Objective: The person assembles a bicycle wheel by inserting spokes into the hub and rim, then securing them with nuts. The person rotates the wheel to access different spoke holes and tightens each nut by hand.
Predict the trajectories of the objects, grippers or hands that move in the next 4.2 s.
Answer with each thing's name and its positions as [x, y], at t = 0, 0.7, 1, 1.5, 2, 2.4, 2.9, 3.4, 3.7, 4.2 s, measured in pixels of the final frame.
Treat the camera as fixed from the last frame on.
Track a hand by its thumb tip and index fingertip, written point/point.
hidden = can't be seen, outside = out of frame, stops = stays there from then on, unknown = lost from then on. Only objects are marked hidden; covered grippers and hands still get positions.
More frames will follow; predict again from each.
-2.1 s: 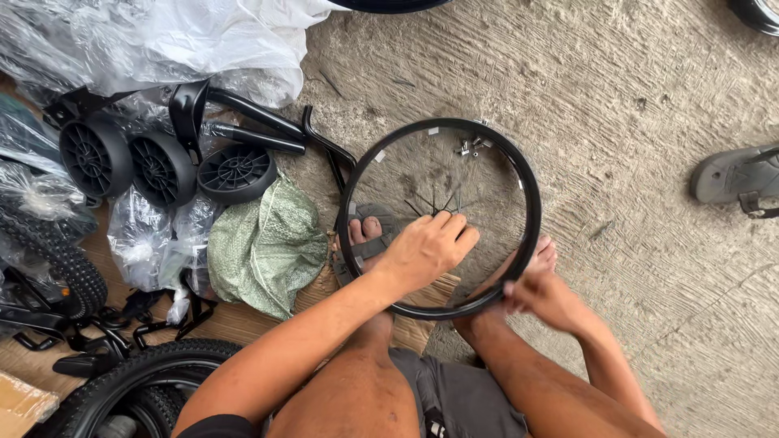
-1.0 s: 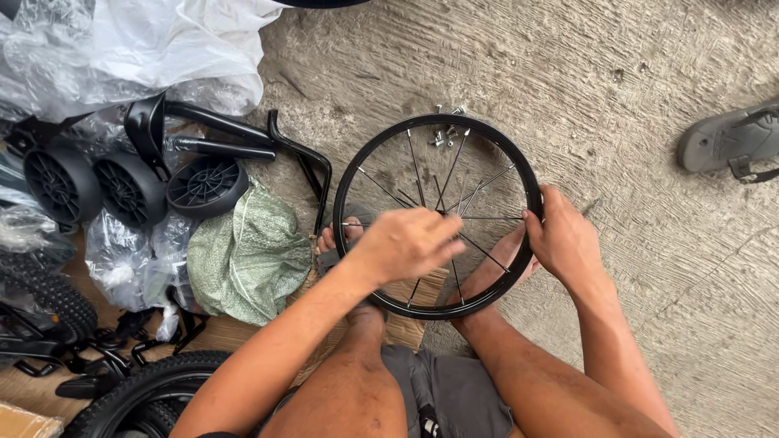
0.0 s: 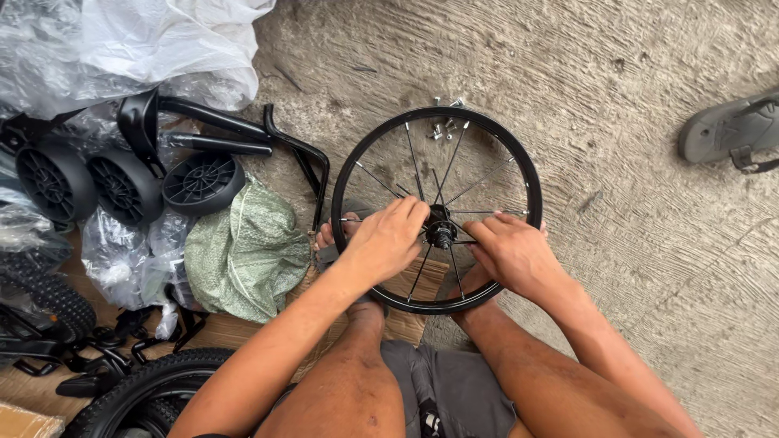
left hand: [416, 239]/[425, 211] [409, 234]/[411, 225] [415, 237]/[417, 226] [418, 243]/[421, 236] [412, 241]/[418, 233] [433, 233]/[435, 217] [434, 227]/[434, 217] [436, 235]/[434, 231] [436, 245]/[434, 232] [442, 229]/[446, 224]
right hand: [473, 247]/[470, 227] [444, 223]/[445, 231] [448, 222]/[451, 233] [453, 228]/[453, 237] [470, 212]/[469, 216] [475, 213]/[479, 206] [457, 230]/[460, 225] [451, 230]/[450, 239] [447, 230]/[448, 238] [460, 222]/[457, 221]

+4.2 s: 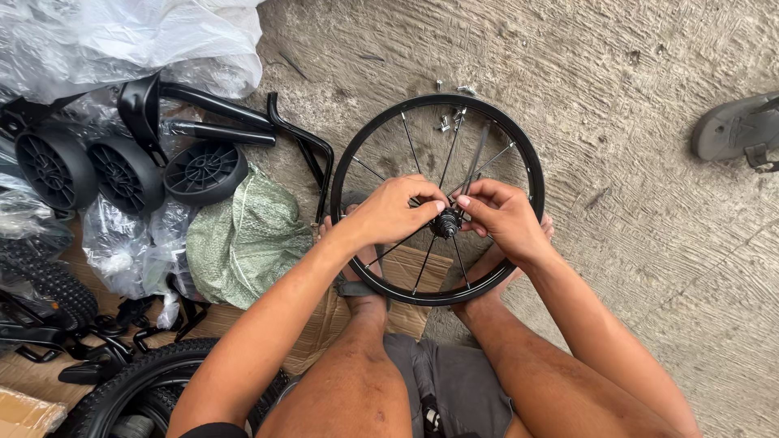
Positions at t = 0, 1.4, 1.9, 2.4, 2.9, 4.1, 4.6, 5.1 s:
left hand: [443, 206]/[448, 200] [429, 201]/[450, 205] [434, 201]/[451, 204] [453, 225]/[461, 218] [429, 215]/[450, 202] [423, 211]/[430, 200] [421, 209]/[425, 202] [427, 244]/[412, 236]
right hand: [463, 200]/[460, 200] [486, 196]/[482, 192] [492, 195]/[487, 194] [494, 212]/[489, 209] [461, 209]/[458, 205] [454, 207]/[453, 208] stops

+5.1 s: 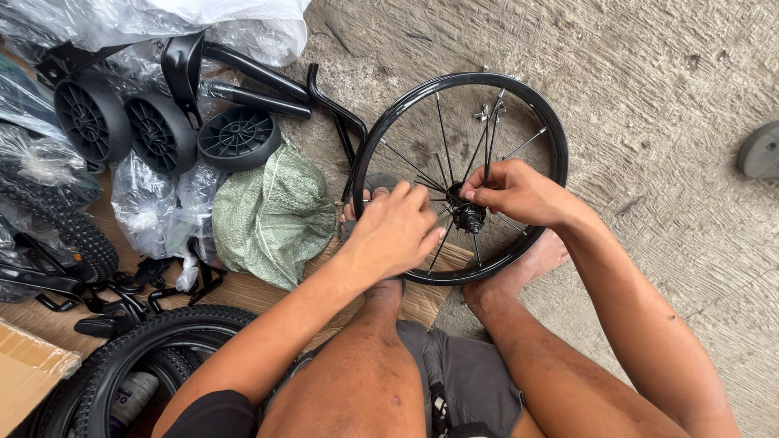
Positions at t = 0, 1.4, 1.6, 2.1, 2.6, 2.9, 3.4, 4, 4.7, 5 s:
left hand: [439, 233]/[425, 224] [445, 202]/[453, 191] [444, 201]/[451, 193] [438, 206]/[444, 196] [465, 155]/[493, 136] [438, 200]/[445, 186] [438, 194]/[448, 182] [487, 187]/[482, 152] [477, 170]/[480, 156] [473, 178]/[477, 161]
right hand: [470, 196]/[467, 198] [471, 196]/[467, 196] [471, 195]/[467, 196] [478, 200]/[467, 199] [479, 198]/[472, 197] [479, 200]/[470, 196] [481, 199]/[472, 195] [486, 196]/[479, 198] [480, 198]/[479, 197] [477, 196]/[477, 193]

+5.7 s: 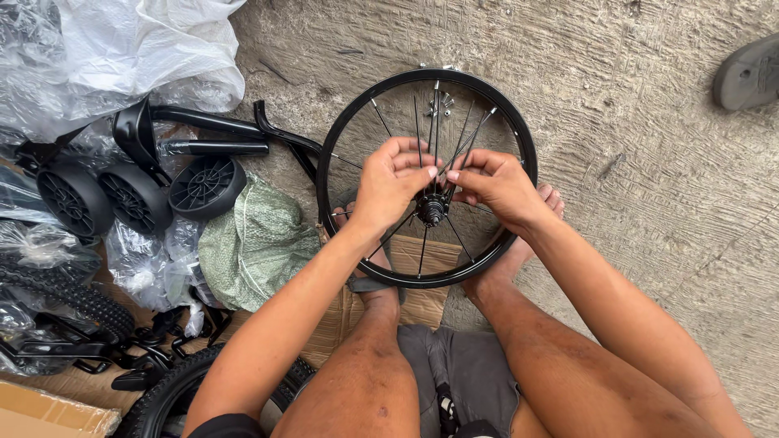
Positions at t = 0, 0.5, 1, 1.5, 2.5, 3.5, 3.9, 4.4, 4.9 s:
black spoked bicycle wheel: [427, 180] [426, 179] [424, 177] [427, 176] [418, 172] [423, 171] [434, 180] [454, 217] [451, 220]
left hand: [441, 161]/[433, 136] [434, 147]/[405, 110] [398, 151]/[386, 146] [379, 173]/[379, 165] [399, 109]/[389, 52] [447, 156]/[452, 154] [453, 173]/[460, 170] [468, 205]/[479, 204] [457, 206]/[467, 200]
right hand: [450, 173]/[451, 173] [463, 160]/[460, 155] [481, 169]/[480, 161] [510, 172]/[514, 164] [469, 126]/[467, 122] [479, 91]/[489, 59] [489, 94]/[502, 73] [515, 98]/[493, 77] [502, 102]/[479, 97]

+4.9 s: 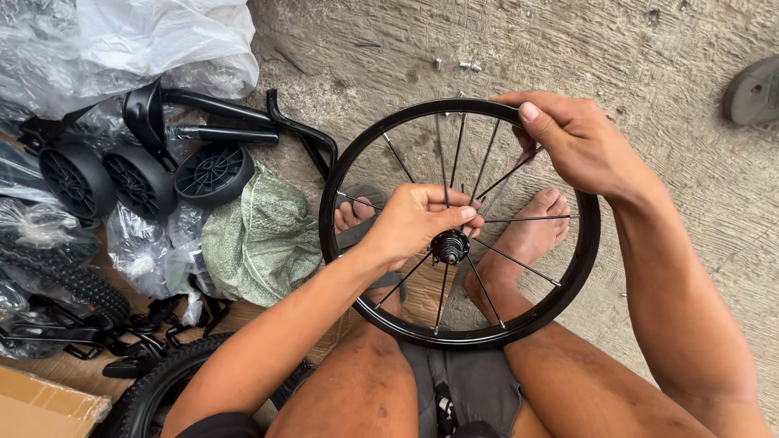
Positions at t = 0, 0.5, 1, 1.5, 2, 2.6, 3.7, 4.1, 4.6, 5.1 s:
black spoked bicycle wheel: [460, 225] [460, 226] [460, 225] [450, 216] [447, 214] [448, 213] [449, 213] [445, 208] [441, 255] [442, 281]
left hand: [467, 211]/[477, 206] [475, 215]/[479, 216] [477, 210]/[481, 209] [460, 197]/[470, 199] [447, 177]/[467, 187] [447, 171]/[468, 188] [476, 201]/[483, 203] [469, 181]/[478, 188] [484, 274]/[486, 280] [482, 324]/[481, 311]
right hand: [521, 111]/[496, 104] [524, 111]/[499, 103] [525, 111]/[502, 103] [498, 155]/[494, 126] [496, 149]/[493, 130] [499, 149]/[495, 123] [500, 152]/[497, 121] [520, 107]/[494, 108] [552, 230]/[513, 202] [539, 105]/[536, 75]

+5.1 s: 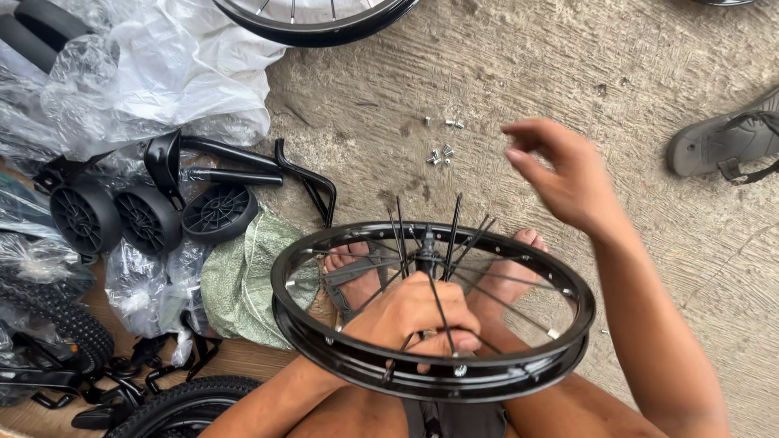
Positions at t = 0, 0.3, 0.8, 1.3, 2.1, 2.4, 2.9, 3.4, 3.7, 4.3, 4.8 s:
black spoked bicycle wheel: [432, 308] [427, 302] [433, 284] [428, 280] [429, 285] [428, 286] [430, 286] [424, 289] stops
small silver spoke nut: hidden [435, 159] [527, 173] [540, 284] [534, 287] [537, 288] [538, 283] [545, 289] [550, 294] [552, 298] [554, 300]
left hand: [469, 346]/[468, 336] [447, 332]/[459, 321] [463, 314]/[464, 290] [464, 304]/[462, 282] [458, 298]/[459, 282] [462, 313]/[459, 278] [457, 312]/[448, 279] [443, 307]/[427, 278] [467, 312]/[467, 297] [474, 314]/[469, 304] [462, 308]/[462, 283]
right hand: [510, 157]/[506, 132] [449, 158]/[433, 145] [526, 185]/[532, 159] [553, 297]/[550, 281] [552, 304]/[546, 282] [552, 300]/[549, 276] [556, 303]/[551, 274] [564, 311]/[559, 279] [565, 313]/[561, 280] [574, 317]/[566, 287] [571, 313]/[568, 288]

